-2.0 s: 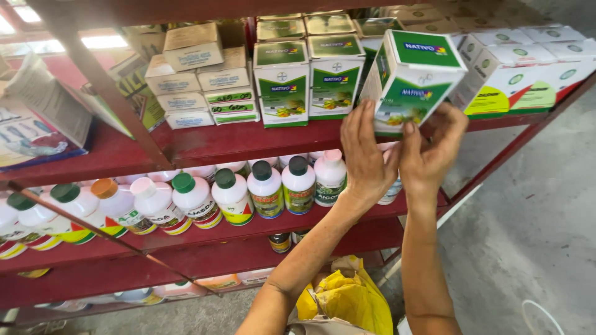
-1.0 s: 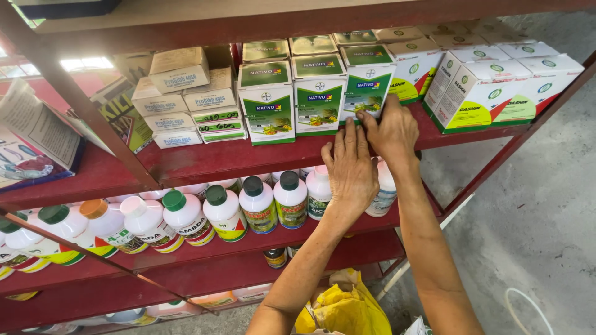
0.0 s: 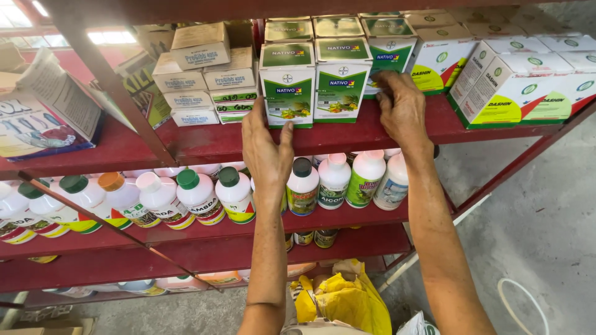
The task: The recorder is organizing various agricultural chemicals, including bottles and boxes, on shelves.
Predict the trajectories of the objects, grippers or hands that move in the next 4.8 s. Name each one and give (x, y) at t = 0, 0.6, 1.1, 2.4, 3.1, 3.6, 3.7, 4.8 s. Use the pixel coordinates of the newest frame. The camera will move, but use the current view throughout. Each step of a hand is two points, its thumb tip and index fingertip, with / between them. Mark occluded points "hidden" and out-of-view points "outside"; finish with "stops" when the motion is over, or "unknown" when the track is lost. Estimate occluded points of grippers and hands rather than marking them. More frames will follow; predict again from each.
green and white Nativo box: (389, 54) (383, 21) stops
green and white Nativo box: (341, 82) (340, 82) (345, 79) (355, 81) (395, 76) (398, 70) (397, 69) (387, 72)
green and white Nativo box: (287, 86) (286, 86) (292, 85) (283, 86) (283, 86) (283, 86) (283, 86) (305, 83)
left hand: (288, 122)/(256, 96) (285, 115)/(257, 95) (289, 116)/(262, 94) (320, 133)/(315, 108) (374, 127)/(353, 89) (365, 118)/(357, 84) (367, 116)/(358, 83) (290, 117)/(274, 92)
right hand: (382, 93)/(377, 75) (358, 105)/(363, 92) (354, 109)/(360, 96) (367, 112)/(382, 73) (404, 84)/(410, 64) (399, 77)/(412, 66) (402, 76)/(415, 64) (316, 140)/(328, 108)

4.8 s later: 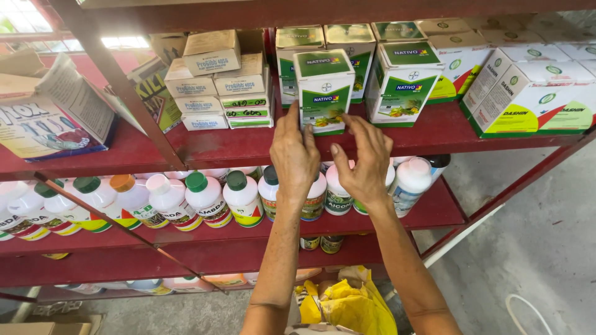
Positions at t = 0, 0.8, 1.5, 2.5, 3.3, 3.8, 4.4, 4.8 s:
green and white Nativo box: (324, 92) (356, 88) (356, 86) (359, 90) stops
left hand: (309, 125)/(295, 100) (337, 122)/(324, 96) (343, 122)/(325, 95) (288, 134)/(286, 120) (287, 147)/(291, 130) (290, 159)/(294, 139) (289, 160)/(290, 137) (284, 130)/(283, 112)
right hand: (333, 148)/(346, 117) (362, 145)/(380, 115) (386, 130)/(430, 96) (405, 140)/(418, 113) (406, 140)/(414, 115) (401, 149)/(411, 123) (424, 1)/outside outside

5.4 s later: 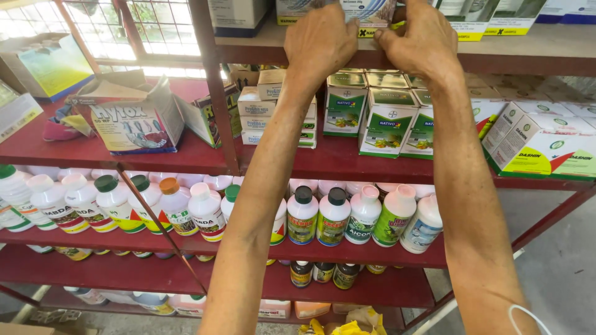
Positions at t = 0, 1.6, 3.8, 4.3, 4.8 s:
white box with blue swirl and yellow warning strip: (367, 17) (294, 36) hidden (356, 36) (356, 36)
box with bottle pictures and yellow warning strip: (466, 19) (466, 19) hidden hidden (437, 44)
left hand: (351, 23)/(335, 14) (261, 16)/(257, 30) unknown
right hand: (379, 32)/(392, 12) (358, 37)/(353, 44) unknown

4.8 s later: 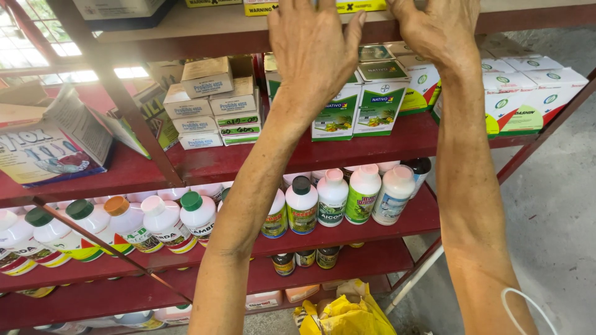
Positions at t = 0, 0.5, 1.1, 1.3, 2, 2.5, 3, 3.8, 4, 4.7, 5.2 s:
green and white Nativo box: (381, 100) (381, 100) (381, 100) (381, 100) (381, 100) (381, 100) (381, 100) (375, 98) (375, 97) (369, 99) (349, 118)
green and white Nativo box: (336, 112) (336, 112) (336, 112) (336, 112) (336, 112) (336, 112) (336, 112) (338, 102) (334, 102) (327, 101) (327, 101)
box with bottle pictures and yellow warning strip: (359, 6) outside outside outside hidden hidden hidden hidden hidden hidden hidden
left hand: (367, 13)/outside outside (456, 14)/outside (461, 17)/outside (428, 84)/(444, 58) (440, 142)/(436, 132) (345, 131)/(345, 115) (329, 130)/(305, 108) (299, 110)/(267, 92) (281, 124)/(268, 103) (247, 185)/(227, 155)

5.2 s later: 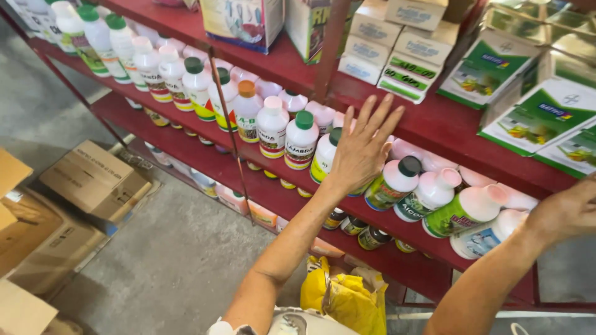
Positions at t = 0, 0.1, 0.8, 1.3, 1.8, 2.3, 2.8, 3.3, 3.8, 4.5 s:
open Hytox carton: (240, 20) (240, 20) (240, 20) (246, 2) (241, 6) outside outside outside outside hidden
open green rat-killer carton: (312, 28) (312, 28) (312, 28) (312, 28) (312, 28) (312, 28) (310, 23) (314, 41) stops
left hand: (389, 146)/(400, 108) (384, 149)/(396, 108) (201, 23)/outside (216, 34)/outside (218, 46)/outside (208, 12)/outside (204, 8)/outside (209, 10)/outside (205, 93)/(185, 63) (324, 259)/(339, 242)
right hand: (589, 182)/(579, 181) (562, 180)/(547, 191) (243, 73)/(252, 44) (229, 18)/outside (244, 27)/outside (240, 30)/(242, 3) (281, 1)/outside (214, 44)/(214, 19) (268, 197)/(277, 184) (334, 269)/(349, 260)

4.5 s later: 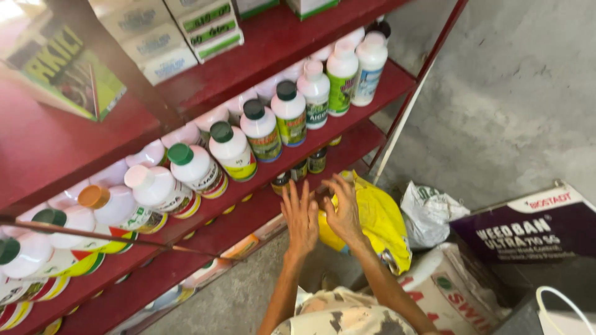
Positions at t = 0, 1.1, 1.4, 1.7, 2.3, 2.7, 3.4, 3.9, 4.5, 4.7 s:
left hand: (314, 203)/(306, 183) (334, 164)/(325, 141) (358, 142)/(357, 121) (404, 81)/(413, 56) outside outside outside (349, 80)/(345, 74) (227, 236)/(216, 239) (201, 281)/(159, 299)
right hand: (326, 200)/(325, 182) (363, 104)/(364, 90) (408, 62)/(413, 46) outside outside outside outside (395, 33)/(385, 16) (254, 228)/(232, 217) (212, 285)/(181, 273)

